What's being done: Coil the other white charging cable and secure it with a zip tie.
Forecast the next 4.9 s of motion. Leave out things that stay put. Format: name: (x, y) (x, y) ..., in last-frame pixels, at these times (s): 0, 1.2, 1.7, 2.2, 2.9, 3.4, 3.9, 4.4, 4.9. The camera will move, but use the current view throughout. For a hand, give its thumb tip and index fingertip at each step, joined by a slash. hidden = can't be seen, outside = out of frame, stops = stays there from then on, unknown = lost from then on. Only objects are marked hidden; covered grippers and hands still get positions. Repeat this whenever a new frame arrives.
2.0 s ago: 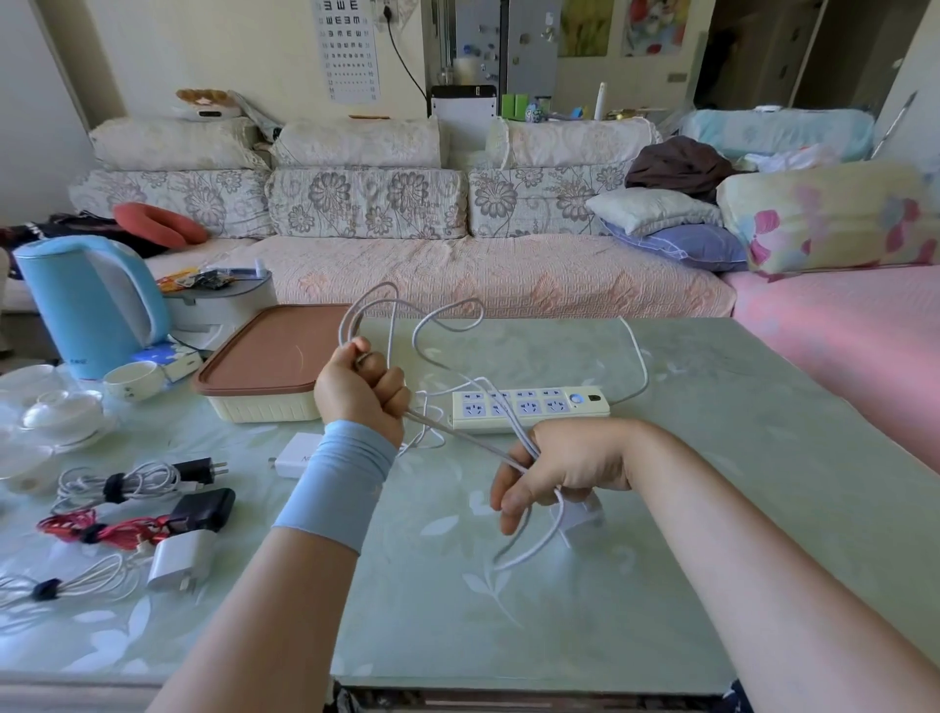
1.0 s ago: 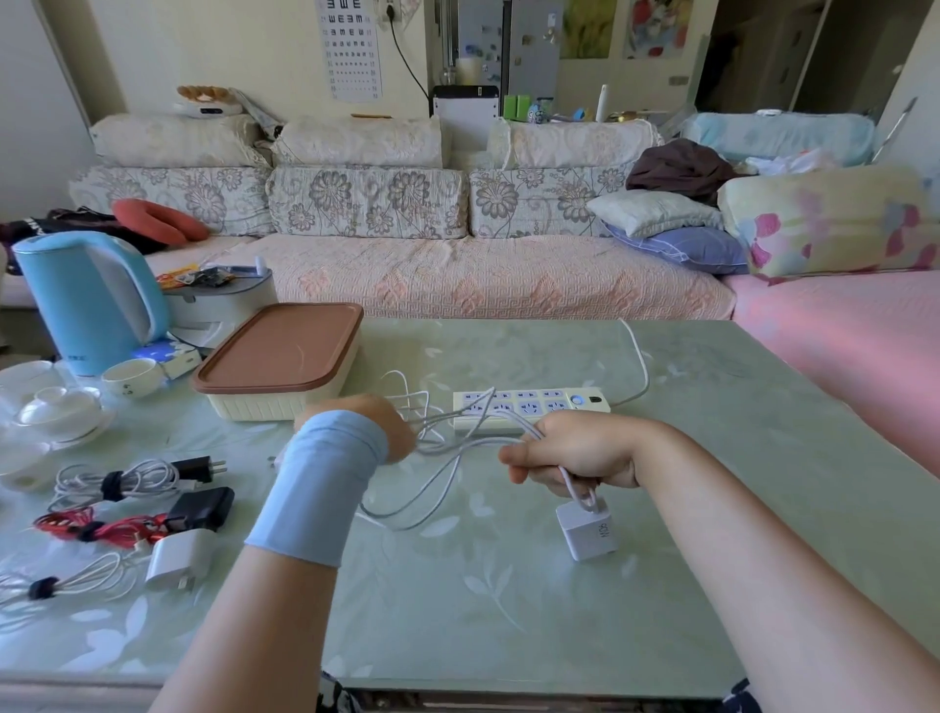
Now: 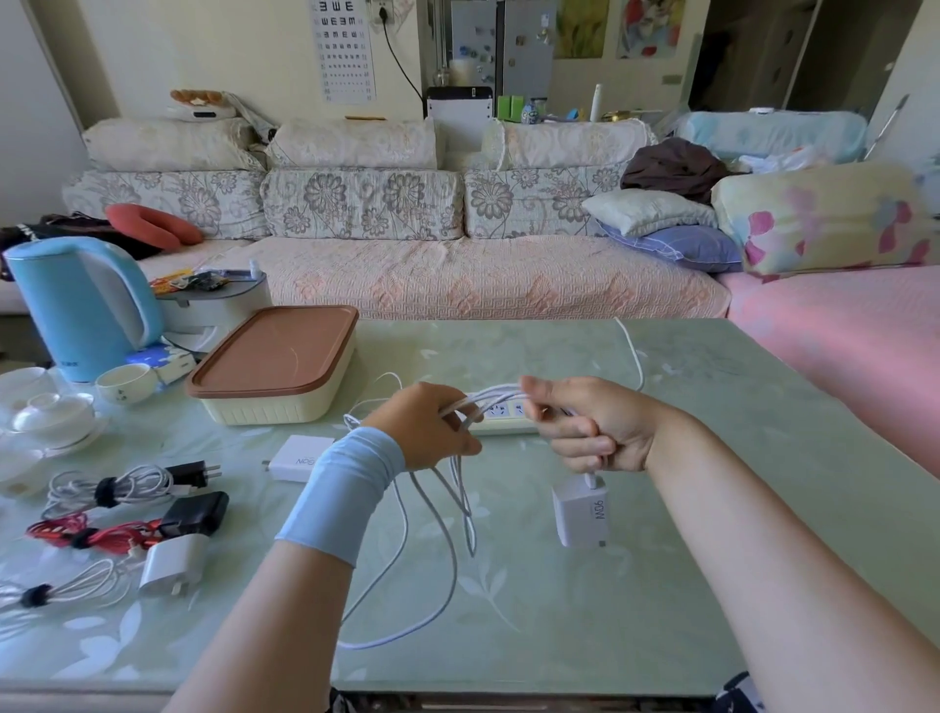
white charging cable with 90W adapter: (477, 419) (511, 423) (505, 439) (494, 439) (502, 426) (507, 436) (480, 441) (480, 449) (489, 444)
left hand: (480, 444)/(478, 420) (503, 406)/(508, 438) (515, 453)/(504, 437) (502, 424)/(480, 353) (466, 351)/(468, 367) (446, 329)/(436, 368) (398, 319)/(385, 374) (377, 332)/(378, 380) (393, 379)/(393, 403)
right hand: (521, 383)/(533, 414) (557, 346)/(548, 368) (510, 357)/(524, 385) (508, 362)/(501, 404) (500, 358)/(476, 423) (480, 518)/(471, 506) (503, 516)/(495, 513) (511, 527)/(490, 500) (491, 477)/(502, 481)

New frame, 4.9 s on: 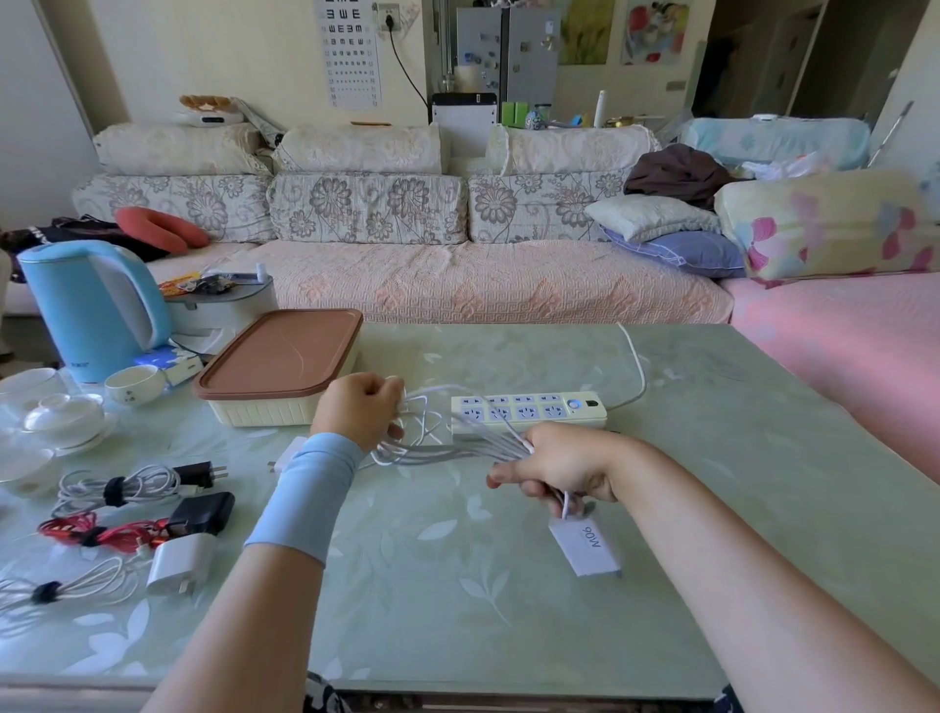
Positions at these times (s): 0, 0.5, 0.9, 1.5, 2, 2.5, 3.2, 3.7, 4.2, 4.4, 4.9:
white charging cable with 90W adapter: (492, 447) (486, 442) (484, 427) (490, 437) (494, 430) (486, 434) (475, 437) (485, 434) (479, 439) (465, 430) (497, 425)
black cable tie strap: hidden hidden (609, 439) (609, 439) (609, 439) (609, 439) (609, 439) (609, 439) (609, 439) (609, 439) (589, 442)
left hand: (398, 382)/(397, 406) (496, 474)/(482, 467) (479, 386)/(462, 421) (474, 380)/(482, 392) (486, 375)/(504, 389) (500, 398)/(518, 391) (488, 376)/(478, 387) (518, 396)/(497, 399) (508, 401)/(525, 421) (490, 391)/(502, 404) (543, 398)/(520, 409)
right hand: (494, 479)/(505, 483) (486, 453)/(504, 462) (478, 411)/(483, 439) (481, 392)/(486, 453) (453, 478)/(473, 459) (490, 494)/(475, 476) (454, 493)/(450, 475) (460, 482)/(484, 475) (469, 509)/(460, 488) (529, 469)/(515, 450) (606, 448)/(602, 458)

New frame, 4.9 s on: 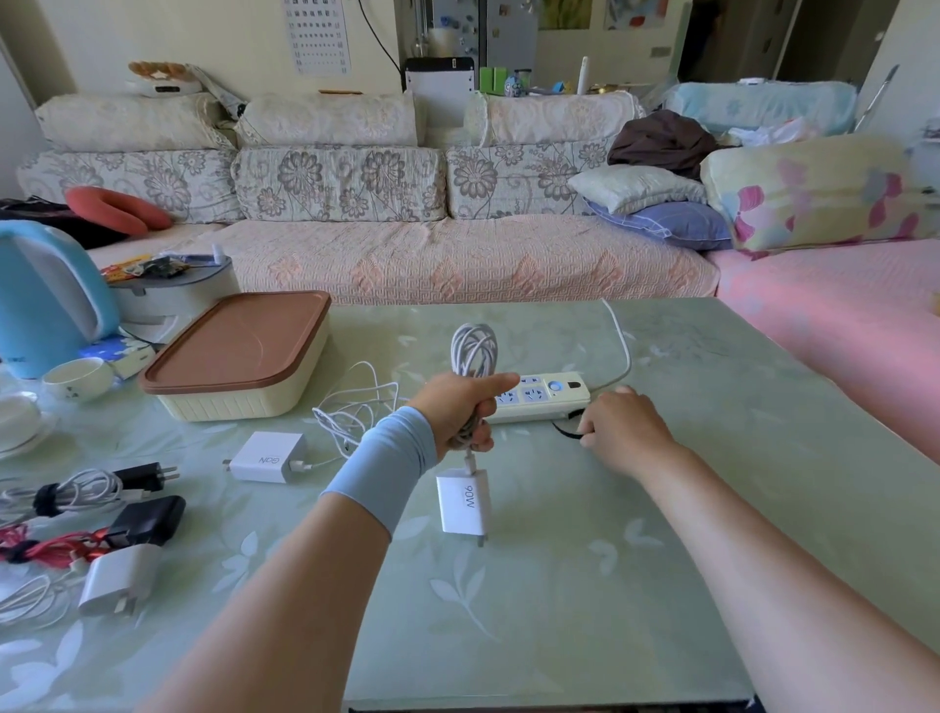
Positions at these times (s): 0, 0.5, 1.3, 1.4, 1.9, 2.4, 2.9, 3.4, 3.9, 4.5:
white charging cable with 90W adapter: (468, 415) (459, 418) (488, 425) (484, 417) (476, 408) (491, 414) (493, 436) (496, 439) (522, 447) (502, 432)
black cable tie strap: (568, 429) (531, 358) (525, 416) (520, 412) (487, 400) (485, 426) (472, 444) (474, 446) (510, 446) (502, 433)
left hand: (518, 382)/(493, 396) (501, 383)/(491, 393) (499, 366)/(516, 408) (478, 358)/(506, 406) (464, 354)/(497, 407) (479, 371)/(482, 428) (486, 398)/(474, 442) (480, 395)/(478, 416) (510, 412)/(500, 441) (486, 389)/(502, 420)
right hand: (588, 432)/(584, 443) (539, 362)/(525, 361) (488, 386)/(513, 397) (484, 386)/(508, 398) (507, 415)/(506, 427) (511, 423)/(509, 435) (492, 392)/(482, 422) (491, 411)/(492, 409) (511, 416)/(520, 413) (507, 394)/(504, 393)

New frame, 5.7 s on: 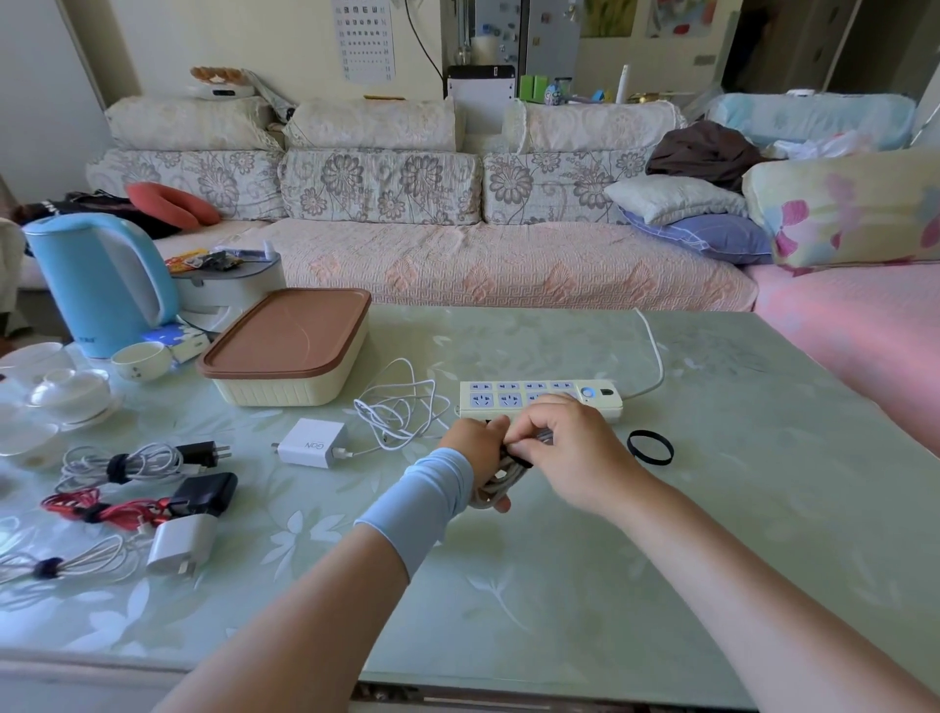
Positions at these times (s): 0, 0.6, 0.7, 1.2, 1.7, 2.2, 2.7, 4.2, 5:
white charging cable with 90W adapter: (502, 470) (487, 461) (491, 458) (506, 456) (516, 466) (498, 456) (509, 446) (502, 445) (454, 435)
black cable tie strap: (514, 457) (505, 430) (508, 432) (512, 425) (526, 446) (488, 412) (518, 433) (518, 440) (466, 408)
left hand: (506, 437)/(502, 455) (504, 409)/(505, 454) (511, 427)/(504, 448) (516, 419)/(503, 453) (509, 433)/(507, 460) (496, 418)/(489, 450) (517, 417)/(510, 437) (516, 423)/(515, 436) (455, 396)/(456, 410)
right hand: (514, 445)/(509, 449) (512, 456)/(502, 449) (513, 452)/(518, 418) (524, 449)/(524, 436) (522, 433)/(540, 441) (507, 436)/(511, 452) (530, 441)/(534, 420) (520, 439)/(519, 376) (469, 443)/(462, 420)

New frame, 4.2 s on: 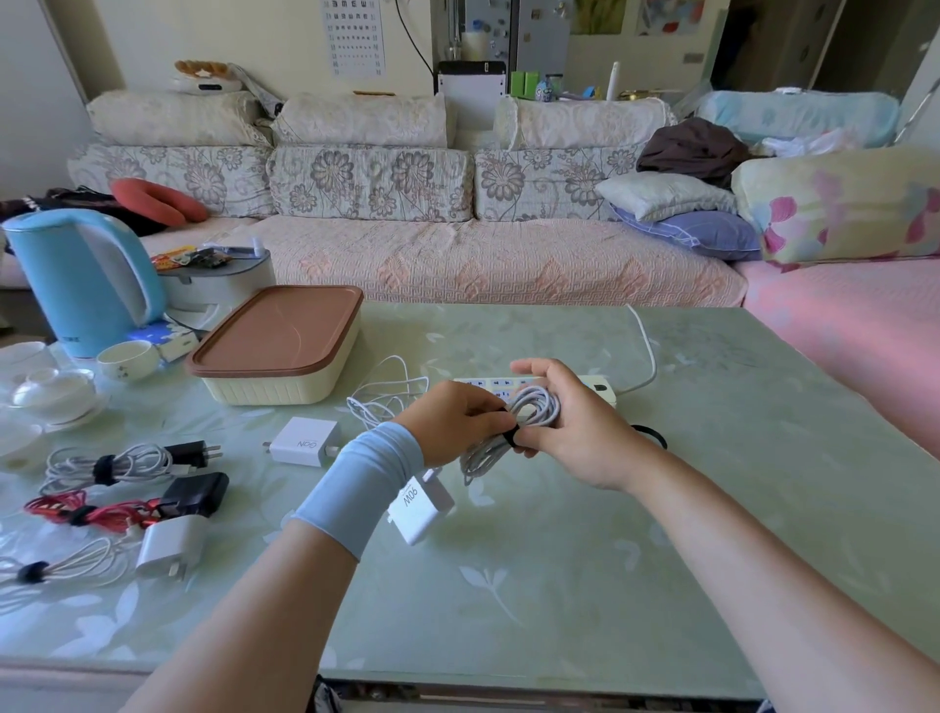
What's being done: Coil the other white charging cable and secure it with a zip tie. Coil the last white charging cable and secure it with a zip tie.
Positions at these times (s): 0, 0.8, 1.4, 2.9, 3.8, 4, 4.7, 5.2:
white charging cable with 90W adapter: (496, 441) (449, 431) (312, 469) (135, 546) (109, 530) stops
white charging cable with 120W adapter: (374, 409) (374, 409) (374, 409) (374, 409) (387, 447) (412, 450) (489, 466) (453, 453)
black cable tie strap: (513, 435) (460, 404) (298, 463) hidden (70, 518) stops
left hand: (511, 418)/(510, 432) (449, 392)/(450, 406) (301, 435)/(279, 420) (106, 507)/(123, 456) (376, 503)/(376, 489) (422, 516)/(405, 506) (488, 434)/(493, 444) (381, 404)/(398, 405)
right hand: (514, 435)/(513, 372) (463, 439)/(456, 416) (367, 532)/(347, 486) (200, 494)/(219, 457) (438, 469)/(395, 471) (476, 455)/(436, 457) (498, 505)/(509, 464) (597, 466)/(558, 468)

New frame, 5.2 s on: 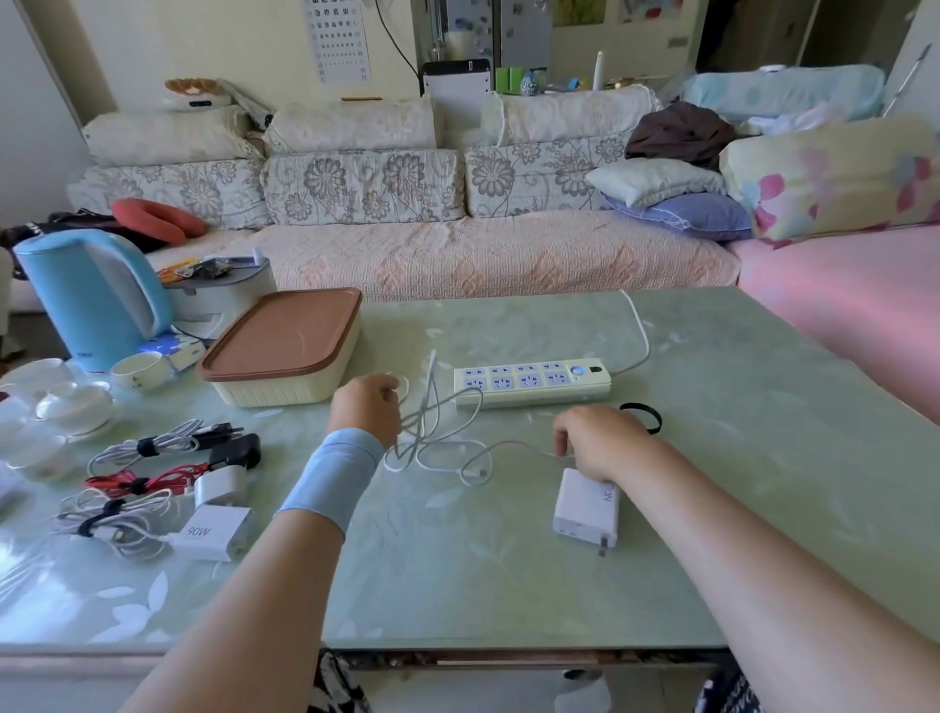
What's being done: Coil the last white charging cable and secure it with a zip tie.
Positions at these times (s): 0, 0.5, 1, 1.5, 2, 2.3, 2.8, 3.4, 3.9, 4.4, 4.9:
white charging cable with 120W adapter: (455, 438) (478, 454) (488, 426) (473, 435) (455, 434) (457, 447) (467, 451) (448, 450) (459, 459) (483, 496) (486, 516)
left hand: (384, 396)/(400, 396) (470, 422)/(496, 433) (480, 423)/(476, 422) (450, 351)/(461, 345) (384, 345)/(413, 336) (349, 358)/(376, 351) (393, 364)/(449, 321) (437, 351)/(380, 388) (337, 319)/(325, 369) (360, 364)/(386, 314) (430, 347)/(397, 385)
right hand: (593, 442)/(557, 447) (486, 460)/(481, 459) (508, 412)/(489, 409) (538, 383)/(531, 352) (487, 446)/(515, 474) (518, 437)/(516, 463) (489, 363)/(489, 393) (465, 443)/(493, 463) (487, 424)/(488, 449) (486, 397)/(481, 427) (500, 464)/(536, 486)

